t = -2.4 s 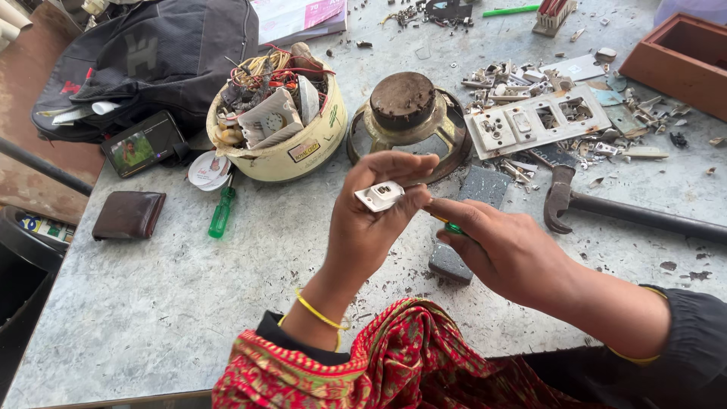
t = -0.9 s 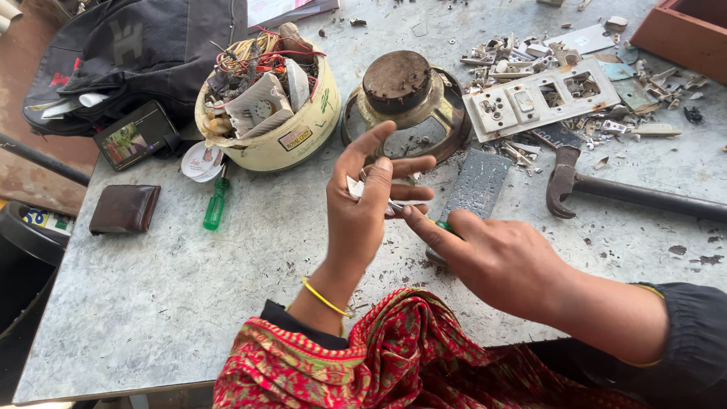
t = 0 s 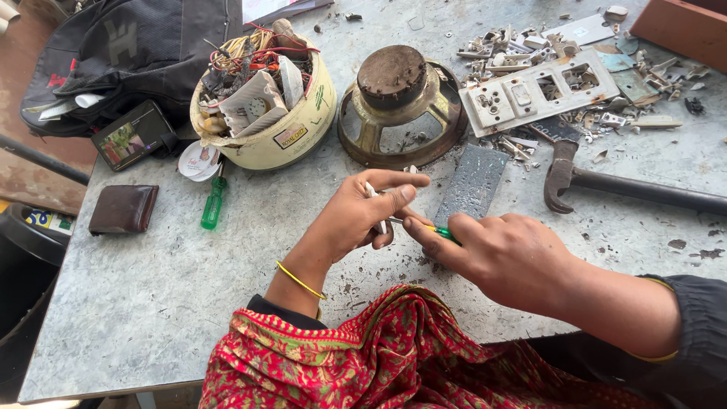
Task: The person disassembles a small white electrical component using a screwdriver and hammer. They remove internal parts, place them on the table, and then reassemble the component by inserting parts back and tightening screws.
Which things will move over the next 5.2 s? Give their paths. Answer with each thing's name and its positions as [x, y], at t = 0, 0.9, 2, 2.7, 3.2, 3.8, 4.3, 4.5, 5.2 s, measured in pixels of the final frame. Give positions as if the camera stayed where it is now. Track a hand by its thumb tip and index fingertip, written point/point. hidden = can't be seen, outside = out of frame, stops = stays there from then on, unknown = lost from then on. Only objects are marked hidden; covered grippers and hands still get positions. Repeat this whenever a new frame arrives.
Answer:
small white electrical switch: [376, 208] [386, 195] [426, 183] [428, 189] [452, 210] [444, 199] stops
long green-handled screwdriver with yellow collar: [441, 232] [533, 140] [523, 148] [530, 128] [524, 146] [515, 163] [513, 161] [510, 163] [489, 182]
left hand: [409, 192]/[425, 184] [361, 155]/[388, 171] [432, 202]/[437, 157] [428, 206]/[427, 174] [453, 224]/[450, 199] [448, 220]/[442, 192] [446, 222]/[444, 189] [446, 222]/[444, 190] [448, 219]/[441, 197]
right hand: [468, 255]/[404, 216] [537, 145]/[529, 114] [510, 168]/[517, 136] [559, 135]/[545, 105] [552, 139]/[549, 120] [546, 151]/[555, 121] [539, 146]/[563, 115] [540, 148]/[563, 120] [489, 172]/[516, 148]

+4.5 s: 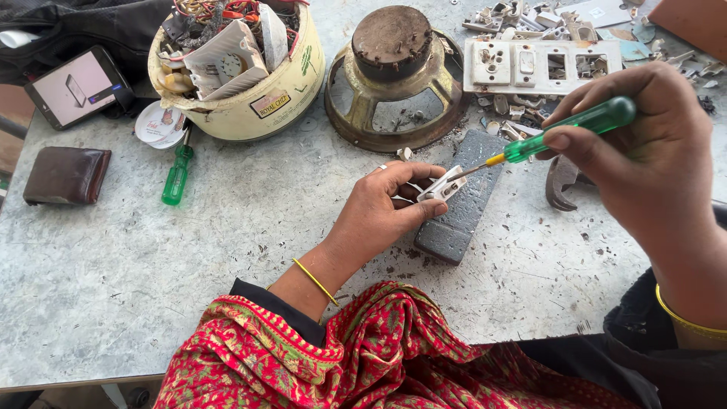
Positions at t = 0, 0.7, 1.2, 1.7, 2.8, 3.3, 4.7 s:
small white electrical switch: [443, 186] [440, 189] [444, 193] [443, 182] [393, 192] [392, 196] [356, 200]
long green-handled screwdriver with yellow collar: [524, 149] [501, 170] [521, 158] [534, 157] [513, 172] [485, 190] [441, 224]
left hand: [443, 210]/[442, 175] [445, 207]/[438, 182] [438, 220]/[446, 184] [419, 198]/[433, 168] [392, 163]/[406, 159] [394, 167]/[420, 146] [319, 131]/[361, 152]
right hand: [560, 134]/[590, 103] [502, 158]/[537, 133] [538, 134]/[566, 114] [559, 132]/[583, 113] [561, 168]/[556, 150] [521, 203]/[523, 169] [445, 241]/[419, 201]

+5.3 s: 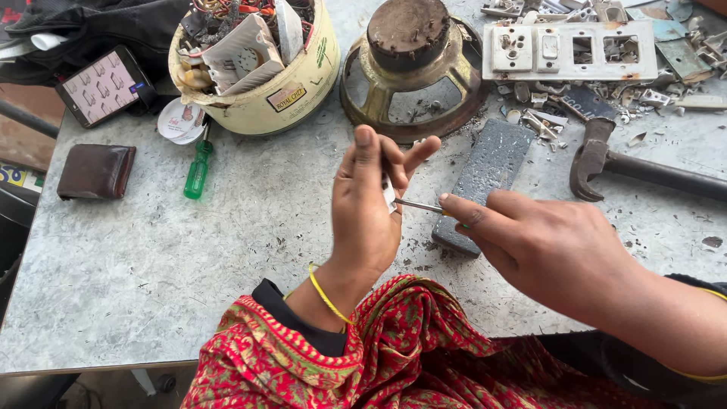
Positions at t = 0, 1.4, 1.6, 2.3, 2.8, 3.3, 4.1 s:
small white electrical switch: [389, 194] [365, 185] [371, 182] [326, 205] [388, 332] [396, 335] [405, 338]
long green-handled screwdriver with yellow collar: [460, 219] [456, 225] [455, 226] [427, 249] [465, 313] [499, 357] [501, 396]
left hand: [357, 136]/[392, 161] [300, 128]/[349, 166] [315, 127]/[356, 156] [213, 202]/[281, 210] [286, 284]/[311, 254] [319, 396]/[381, 327] [439, 320]/[466, 285]
right hand: [474, 239]/[444, 202] [450, 247]/[431, 206] [453, 251]/[430, 211] [413, 282]/[403, 226] [470, 357]/[450, 312] outside/[499, 384] outside

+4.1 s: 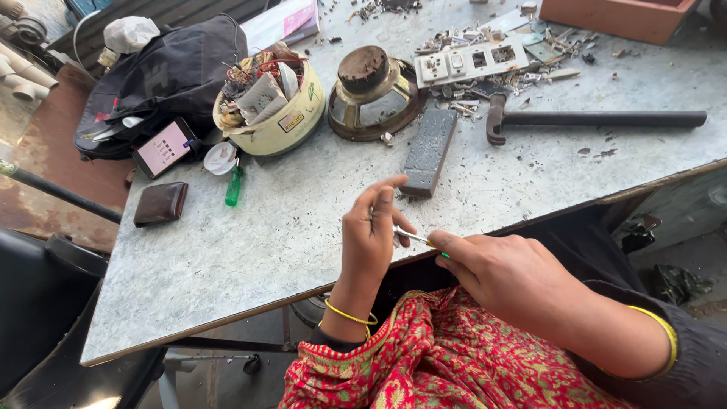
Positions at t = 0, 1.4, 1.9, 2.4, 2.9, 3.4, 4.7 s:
small white electrical switch: [373, 216] [406, 212] [415, 139] [412, 145] stops
long green-handled screwdriver with yellow collar: [443, 252] [495, 165] stops
claw hammer with dark handle: [585, 118] [585, 118] [581, 116] [532, 114] [493, 134] [511, 42] hidden
left hand: [385, 191]/[402, 181] [401, 207]/[412, 181] [418, 144]/[413, 127] [402, 162]/[401, 145] [404, 165]/[401, 155] stops
right hand: [441, 269]/[430, 236] [501, 167]/[492, 145] [545, 125]/[540, 102] [519, 138]/[517, 108] [502, 153]/[490, 139] [520, 144]/[514, 140] [490, 168]/[484, 147]

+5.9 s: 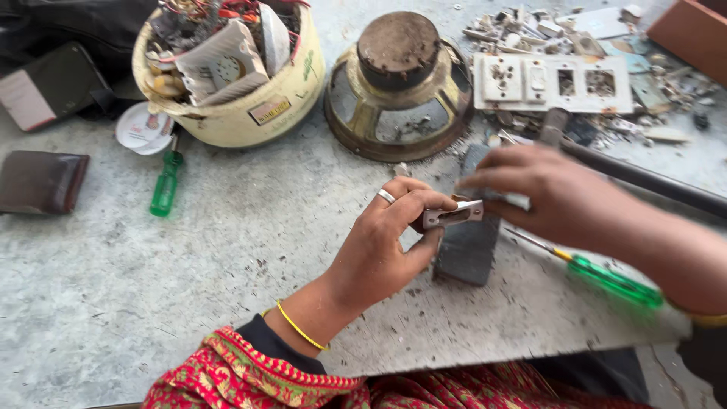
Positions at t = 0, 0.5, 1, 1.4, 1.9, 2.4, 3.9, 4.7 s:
small white electrical switch: [453, 214] [458, 212] [462, 216] [472, 214] [460, 222] [460, 220] [462, 222] [466, 218]
claw hammer with dark handle: [636, 176] [636, 176] [636, 176] [636, 176] [636, 176] [596, 150] [559, 193] [610, 164]
left hand: [437, 238]/[449, 205] [453, 236]/[453, 195] [447, 233]/[462, 205] [456, 223]/[444, 168] [456, 252]/[443, 220] [452, 242]/[443, 219] [454, 245]/[450, 204] [456, 236]/[456, 204]
right hand: [483, 209]/[466, 188] [495, 233]/[475, 215] [493, 231]/[484, 200] [498, 220]/[483, 198] [568, 179]/[584, 139] [570, 172]/[560, 138] [554, 222]/[531, 181] [503, 226]/[491, 200]

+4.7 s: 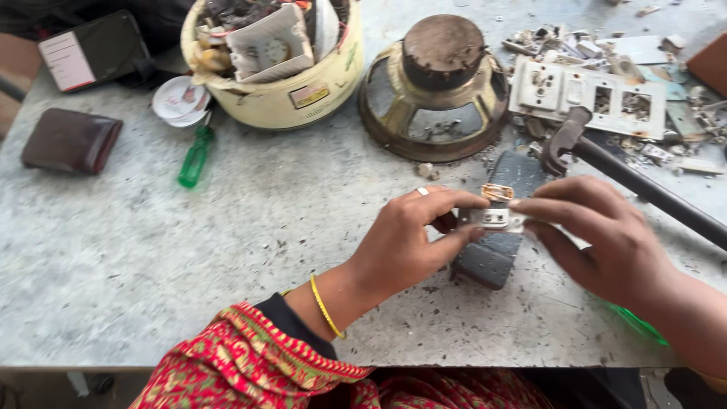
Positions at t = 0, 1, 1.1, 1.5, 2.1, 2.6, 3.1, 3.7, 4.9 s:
small white electrical switch: [492, 219] [468, 191] [467, 187] [467, 198] [484, 217] [487, 239] [482, 219] [485, 239] hidden
long green-handled screwdriver with yellow collar: [627, 315] [627, 315] [627, 315] [525, 226] [503, 228] [505, 251] [500, 232] [499, 247] [503, 216]
left hand: [481, 234]/[485, 204] [449, 199]/[471, 186] [448, 198]/[466, 177] [451, 204]/[474, 179] [476, 211]/[502, 217] [478, 221]/[495, 249] [482, 213]/[495, 205] [483, 230]/[499, 246] [456, 194]/[465, 183]
right hand: [527, 233]/[518, 205] [565, 264]/[600, 245] [572, 274]/[597, 254] [538, 249]/[521, 219] [537, 249]/[516, 223] [525, 266]/[518, 248] [526, 250]/[513, 223] [514, 264]/[518, 249] [496, 235]/[473, 214]

